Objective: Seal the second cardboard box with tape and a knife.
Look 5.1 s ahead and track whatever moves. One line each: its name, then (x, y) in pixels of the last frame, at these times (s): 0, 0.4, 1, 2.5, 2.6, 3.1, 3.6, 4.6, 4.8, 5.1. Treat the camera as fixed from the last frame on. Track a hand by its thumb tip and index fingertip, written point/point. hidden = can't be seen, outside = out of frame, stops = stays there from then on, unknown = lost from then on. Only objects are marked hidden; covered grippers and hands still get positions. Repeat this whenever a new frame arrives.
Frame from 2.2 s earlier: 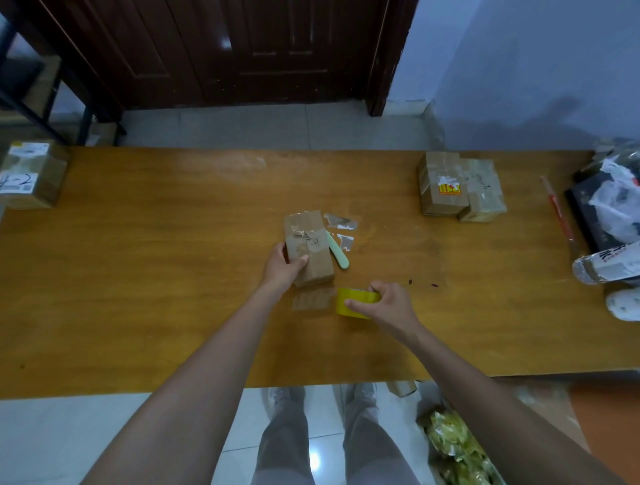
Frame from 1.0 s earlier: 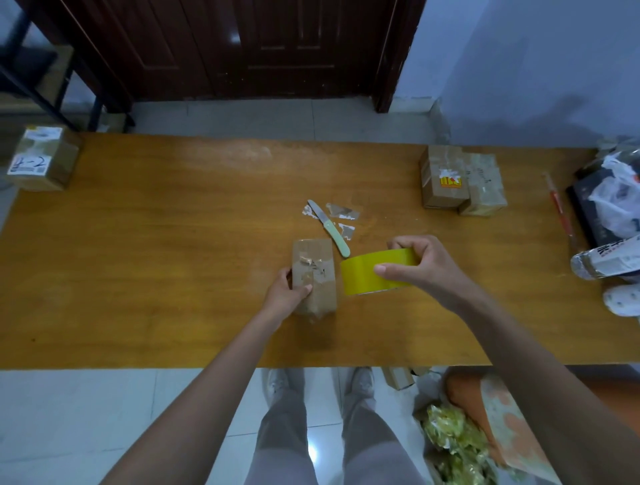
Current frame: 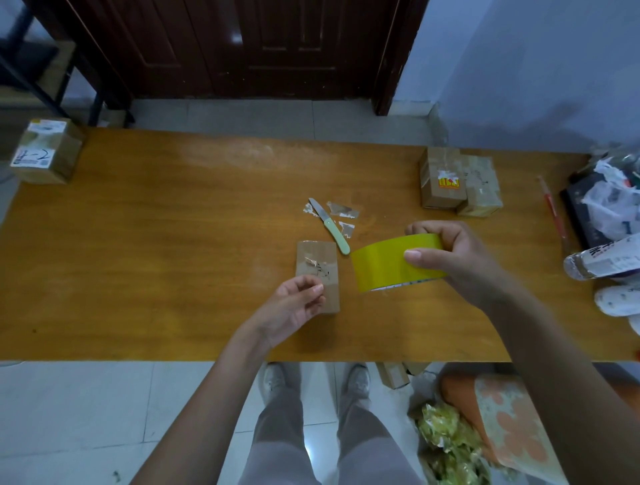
small brown cardboard box marked 4-3: (318, 276) (318, 276) (318, 276) (318, 276) (318, 276) (318, 276) (321, 273) (301, 271) (290, 268) (289, 270)
yellow roll of packing tape: (398, 263) (385, 264) (375, 254) (388, 268) (388, 269) (379, 272) (384, 275) (371, 269) (360, 267) (361, 271)
left hand: (326, 292)/(325, 286) (366, 307)/(380, 282) (330, 280)/(330, 277) (287, 266)/(281, 264) (287, 267)/(282, 266) (287, 268)/(284, 267) (330, 275)/(298, 261) (323, 287)/(278, 277) (310, 283)/(263, 271) (307, 288)/(260, 274)
right hand: (403, 255)/(430, 259) (399, 254)/(409, 256) (382, 244)/(390, 253) (378, 259)/(397, 249) (377, 260)/(395, 256) (369, 263)/(389, 252) (373, 267)/(392, 257) (375, 282)/(383, 259) (373, 280)/(374, 260) (382, 281)/(375, 263)

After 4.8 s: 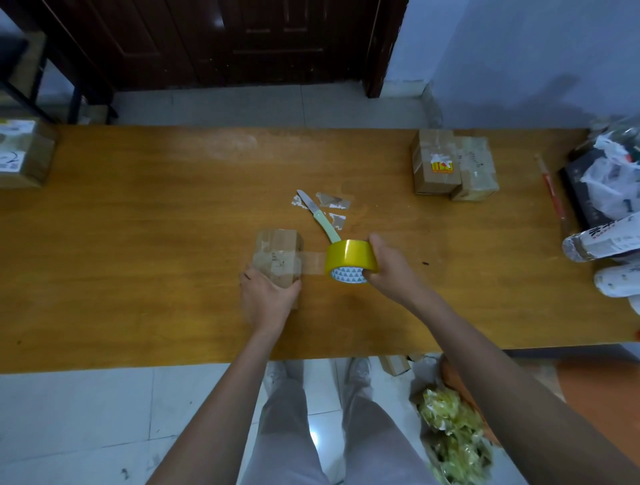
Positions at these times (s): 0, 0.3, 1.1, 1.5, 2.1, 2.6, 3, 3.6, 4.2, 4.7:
small brown cardboard box marked 4-3: (277, 266) (276, 268) (260, 269) (262, 269) (269, 270) stops
yellow roll of packing tape: (351, 261) (352, 265) (400, 265) (409, 266) (408, 263) (395, 262) stops
knife with pale green handle: (320, 217) (320, 217) (320, 217) (320, 217) (320, 217) (318, 214) (323, 215) (303, 286) stops
left hand: (300, 279)/(251, 269) (298, 284)/(248, 273) (289, 283)/(238, 277) (289, 284)/(237, 275) (299, 281)/(231, 265) (268, 245)/(261, 242) stops
right hand: (365, 273)/(365, 253) (374, 274)/(367, 256) (422, 265)/(407, 245) (433, 269)/(416, 253) (396, 285)/(404, 234) (328, 231)/(333, 218) (330, 229)/(337, 221) (301, 297)/(302, 308) stops

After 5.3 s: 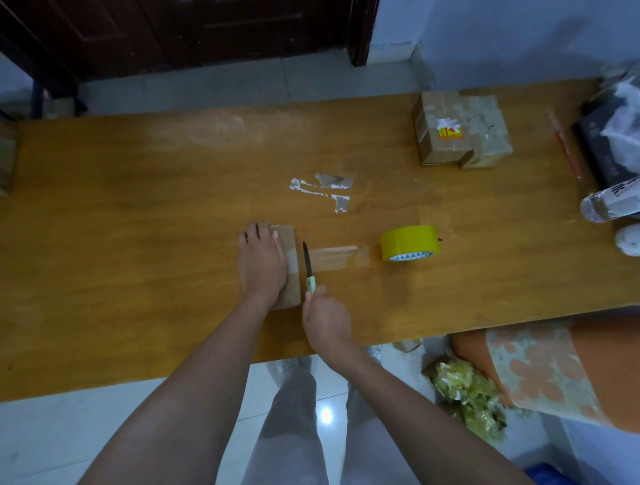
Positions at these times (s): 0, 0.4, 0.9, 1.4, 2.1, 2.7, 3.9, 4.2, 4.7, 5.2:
small brown cardboard box marked 4-3: (278, 266) (276, 265) (271, 266) (268, 265) (268, 266) (267, 266) (317, 245) (323, 245) (321, 244) (322, 255)
knife with pale green handle: (310, 277) (317, 290) (342, 192) (346, 198) stops
left hand: (271, 233)/(264, 231) (264, 233)/(260, 232) (252, 232)/(251, 230) (249, 232)/(249, 229) (248, 232)/(248, 227) (256, 232)/(248, 226) (299, 225)/(303, 224) (333, 247)/(309, 225) (315, 226)/(296, 231) (303, 235)/(296, 240)
right hand: (307, 289)/(312, 300) (313, 298)/(318, 306) (342, 201)/(354, 196) (273, 242)/(286, 242) (284, 246)/(275, 257) (269, 253)/(273, 260) (320, 222)/(324, 232) (319, 227)/(333, 239) (319, 233)/(325, 234) (328, 227)/(330, 246)

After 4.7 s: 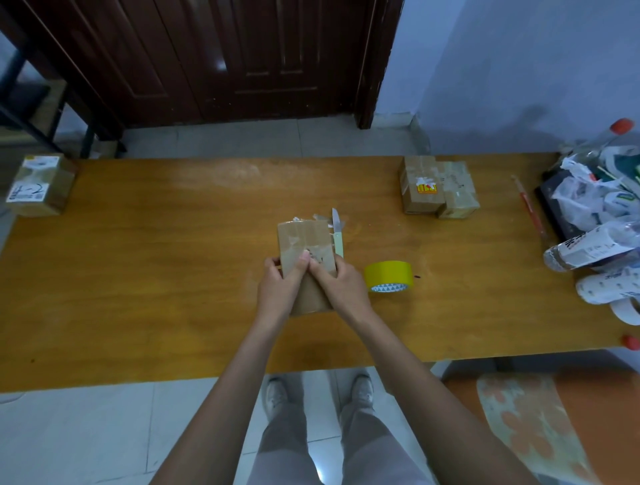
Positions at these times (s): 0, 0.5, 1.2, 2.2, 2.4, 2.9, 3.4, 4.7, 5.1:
small brown cardboard box marked 4-3: (307, 265) (308, 274) (264, 297) (265, 294) (266, 290) (293, 282) stops
yellow roll of packing tape: (389, 277) (389, 277) (389, 277) (369, 287) (366, 288) (387, 272) (345, 264) (356, 253) (357, 254)
left hand: (304, 251)/(290, 256) (295, 258)/(290, 264) (255, 282)/(260, 292) (268, 285)/(249, 294) (268, 280)/(249, 291) (294, 275)/(268, 282) (344, 280)/(370, 279) (263, 277)/(254, 272) (268, 279)/(259, 274)
right hand: (307, 257)/(313, 261) (314, 253)/(317, 271) (365, 239)/(370, 248) (359, 269)/(393, 282) (361, 271)/(392, 286) (378, 250)/(416, 264) (365, 234)/(352, 253) (344, 238)/(372, 250) (344, 240)/(369, 252)

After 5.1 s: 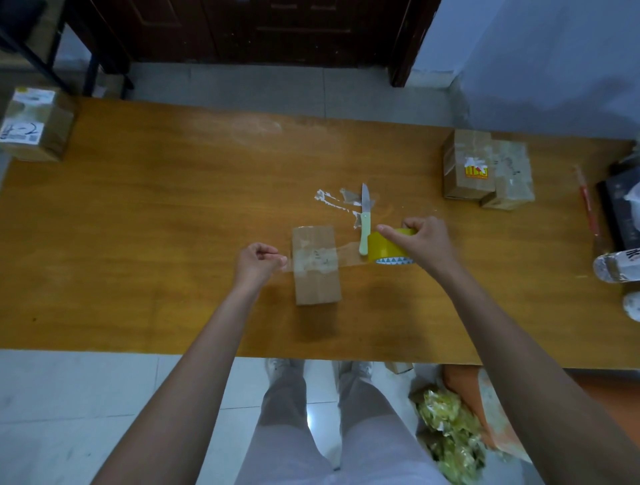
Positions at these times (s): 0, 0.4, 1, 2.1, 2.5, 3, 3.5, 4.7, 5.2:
small brown cardboard box marked 4-3: (316, 265) (316, 265) (321, 264) (307, 267) (280, 243) (255, 240) (264, 244) (302, 227) (319, 225)
yellow roll of packing tape: (392, 246) (385, 252) (386, 263) (388, 267) (402, 245) (398, 239) (396, 251) (380, 229) (395, 233)
left hand: (286, 259)/(276, 253) (284, 262)/(284, 256) (332, 271)/(297, 251) (329, 284)/(276, 261) (297, 258)/(249, 246) (282, 261)/(216, 236) (280, 262)/(237, 246) (272, 246)/(316, 223) unknown
right hand: (379, 228)/(406, 245) (373, 235)/(401, 250) (373, 244)/(399, 262) (401, 279)/(402, 262) (427, 251)/(418, 233) (417, 238)/(405, 210) (418, 253)/(406, 234) (413, 236)/(396, 207) (434, 230)/(407, 209)

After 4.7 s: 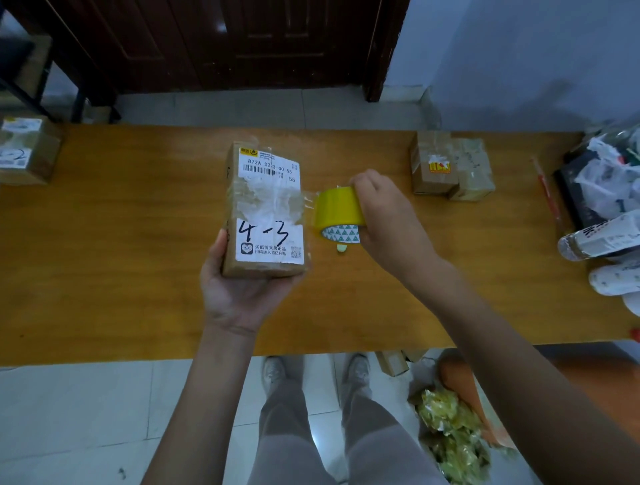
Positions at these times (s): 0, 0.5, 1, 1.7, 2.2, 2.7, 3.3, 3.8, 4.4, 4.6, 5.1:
small brown cardboard box marked 4-3: (266, 211) (282, 210) (298, 208) (307, 217) (300, 223) (291, 224) (279, 207) (278, 187) (305, 181) (310, 194) (296, 208)
yellow roll of packing tape: (342, 214) (356, 218) (344, 241) (343, 239) (374, 229) (340, 208) (368, 215) (340, 207) (338, 207) stops
right hand: (374, 220)/(355, 195) (392, 213)/(367, 197) (358, 218)/(339, 203) (359, 201)/(345, 196) (333, 226)/(323, 220) (380, 214)/(372, 192) (398, 211)/(376, 195) (378, 208)/(355, 191) (354, 193)/(345, 183) (364, 182)/(348, 182) (347, 212)/(341, 181)

